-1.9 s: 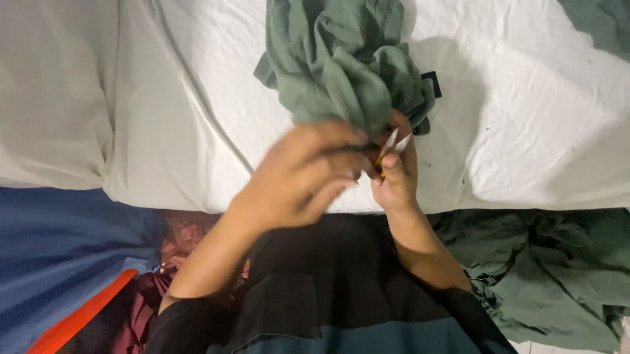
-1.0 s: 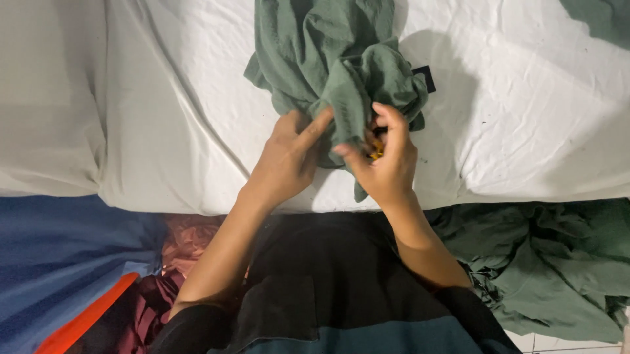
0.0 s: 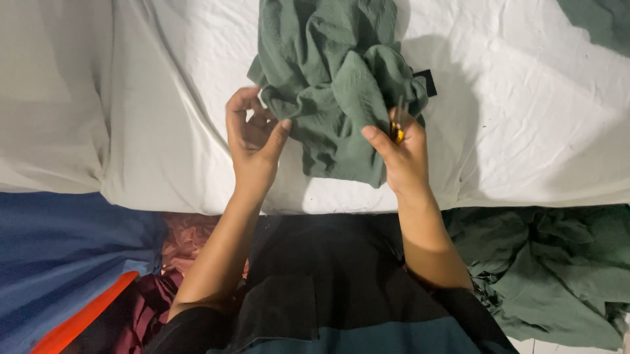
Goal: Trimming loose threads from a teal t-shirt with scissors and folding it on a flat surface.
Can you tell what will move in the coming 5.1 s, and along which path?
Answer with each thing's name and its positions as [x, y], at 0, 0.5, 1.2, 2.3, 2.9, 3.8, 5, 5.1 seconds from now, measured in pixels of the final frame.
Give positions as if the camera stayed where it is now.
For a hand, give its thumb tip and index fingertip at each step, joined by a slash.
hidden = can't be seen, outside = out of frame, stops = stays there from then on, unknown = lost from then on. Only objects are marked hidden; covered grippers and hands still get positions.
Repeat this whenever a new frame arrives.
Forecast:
yellow thread snips: [398, 126] [426, 112] [412, 135] [410, 90] [407, 154] [417, 157] [397, 157] [393, 152]
left hand: [286, 120]/[256, 88] [269, 110]/[257, 97] [296, 147]/[306, 114] [288, 147]/[296, 119] [292, 143]/[309, 138] [296, 151]/[299, 147] [286, 134]/[291, 126] [287, 132]/[293, 124]
right hand: [362, 130]/[377, 128] [394, 119]/[401, 91] [387, 110]/[409, 86] [381, 81]/[386, 85] [372, 158]/[397, 148] [401, 158]/[386, 140] [388, 140]/[376, 128] [374, 136]/[374, 126]

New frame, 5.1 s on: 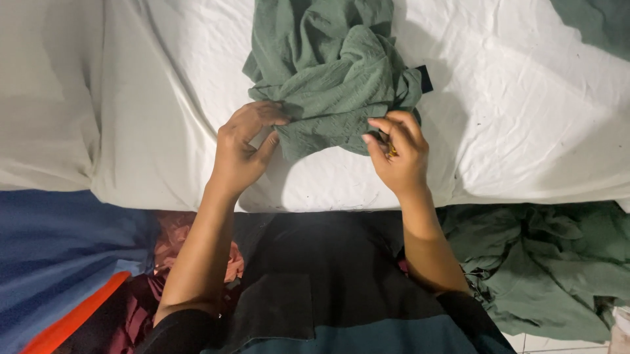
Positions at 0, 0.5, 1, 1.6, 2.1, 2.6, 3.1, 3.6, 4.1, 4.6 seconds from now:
green t-shirt: [331, 77] [331, 75] [329, 75] [331, 74] [331, 72] [330, 71] [331, 71] [322, 59] [325, 97] [378, 76]
yellow thread snips: [389, 148] hidden hidden [400, 131] [404, 133] [369, 151] [377, 161] [446, 98] hidden hidden
left hand: [283, 128]/[289, 120] [281, 125]/[286, 119] [285, 136]/[288, 130] [283, 113]/[283, 110] [283, 114]/[283, 115] [315, 134]/[292, 90] [317, 128]/[329, 124] [247, 80]/[214, 48] [296, 155]/[309, 97] [204, 120]/[215, 96]
right hand: [370, 133]/[370, 123] [383, 161]/[383, 183] [353, 148]/[345, 145] [379, 125]/[385, 125] [391, 125]/[395, 114] [364, 127]/[359, 130] [349, 142]/[365, 119] [426, 83]/[435, 73] [328, 134]/[337, 56] [431, 92]/[432, 67]

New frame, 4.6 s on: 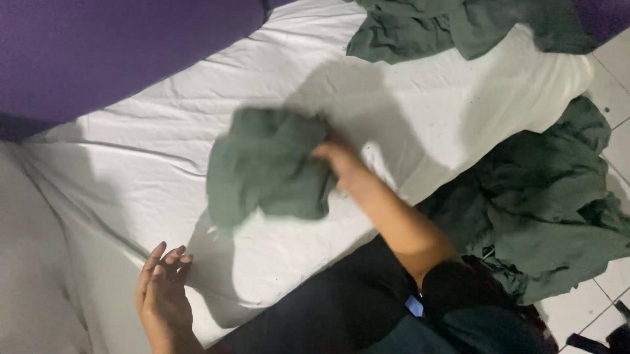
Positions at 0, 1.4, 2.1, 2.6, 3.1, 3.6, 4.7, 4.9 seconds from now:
green t-shirt: hidden [481, 208] [353, 228] [243, 243] [222, 184] [241, 193] [224, 191] [229, 199]
yellow thread snips: hidden hidden hidden [385, 233] [366, 112] [397, 202] [363, 166] [356, 158]
left hand: [159, 270]/[163, 247] [303, 219]/[310, 219] [291, 252]/[262, 274] [86, 244]/[112, 196] [67, 228]/[41, 222] [229, 274]/[181, 265] [136, 284]/[125, 274] [145, 279]/[128, 271]
right hand: [310, 154]/[303, 138] [443, 178]/[450, 171] [288, 337]/[281, 302] [364, 234]/[368, 224] [320, 129]/[354, 66] [382, 200]/[395, 199] [339, 170]/[350, 170] [339, 162]/[344, 158]

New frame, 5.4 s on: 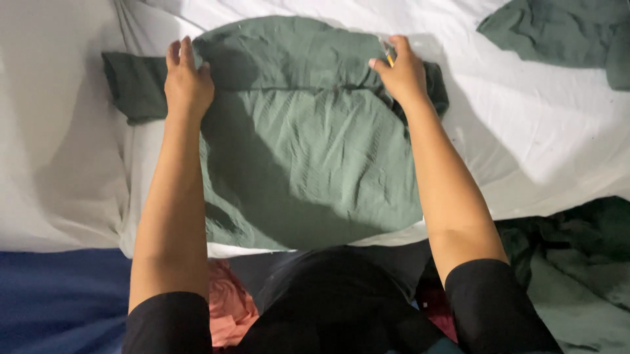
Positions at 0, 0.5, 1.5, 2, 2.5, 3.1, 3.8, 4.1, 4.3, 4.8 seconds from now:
green t-shirt: [300, 128] [291, 99] [291, 145] [291, 139] [289, 140] [289, 151] [288, 132] [288, 132] [287, 138] [280, 126]
yellow thread snips: [388, 55] outside [364, 126] [391, 158] [375, 176] [402, 192] [426, 134] [400, 204] [398, 222] [444, 166]
left hand: [204, 65]/[186, 39] outside [288, 141]/[263, 115] [255, 157]/[238, 145] [296, 199]/[293, 195] [295, 217]/[291, 209] [237, 136]/[176, 100] [273, 222]/[264, 196] [263, 246]/[266, 223] [241, 190]/[235, 186]
right hand: [372, 61]/[389, 42] outside [344, 127]/[362, 104] [377, 155]/[384, 142] [355, 170]/[364, 168] [383, 207]/[382, 179] [392, 137]/[397, 95] [372, 211]/[374, 195] [388, 225]/[383, 205] [415, 169]/[430, 152]

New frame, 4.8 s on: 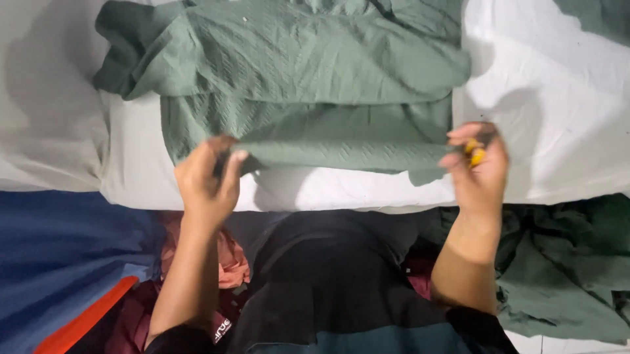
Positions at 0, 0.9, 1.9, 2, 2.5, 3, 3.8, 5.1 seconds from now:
green t-shirt: [300, 84] [338, 140] [329, 87] [327, 105] [322, 101] [329, 99] [320, 109] [319, 94]
yellow thread snips: [474, 152] [543, 217] [421, 180] [429, 201] [377, 130] [509, 151] [387, 116] [466, 111]
left hand: [243, 151]/[236, 147] [184, 229]/[193, 235] [260, 176]/[253, 168] [263, 196]/[253, 188] [300, 123]/[301, 108] outside/[176, 20] [277, 179]/[281, 178] [263, 105]/[262, 87]
right hand: [441, 151]/[459, 133] [500, 224]/[512, 215] [403, 179]/[402, 176] [408, 200]/[406, 196] [358, 152]/[382, 104] [492, 148]/[505, 124] [365, 118]/[380, 101] [431, 85]/[440, 72]

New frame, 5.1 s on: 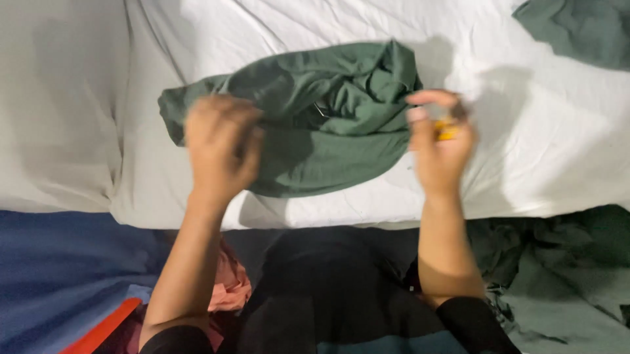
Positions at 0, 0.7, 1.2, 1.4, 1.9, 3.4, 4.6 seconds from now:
green t-shirt: [310, 116] [307, 123] [313, 109] [313, 123] [314, 157] [296, 99] [306, 120]
yellow thread snips: [446, 128] [378, 156] [440, 99] [497, 126] [383, 149] [511, 103] [455, 131]
left hand: [261, 127]/[260, 112] [289, 154]/[270, 122] [218, 88]/[222, 72] [254, 164]/[246, 150] [255, 147]/[244, 137] [114, 89]/[127, 104] [267, 158]/[260, 150]
right hand: [413, 106]/[420, 94] [362, 147]/[368, 141] [419, 93]/[421, 87] [453, 145]/[461, 125] [356, 156]/[378, 128] [491, 93]/[484, 92] [424, 120]/[444, 113]

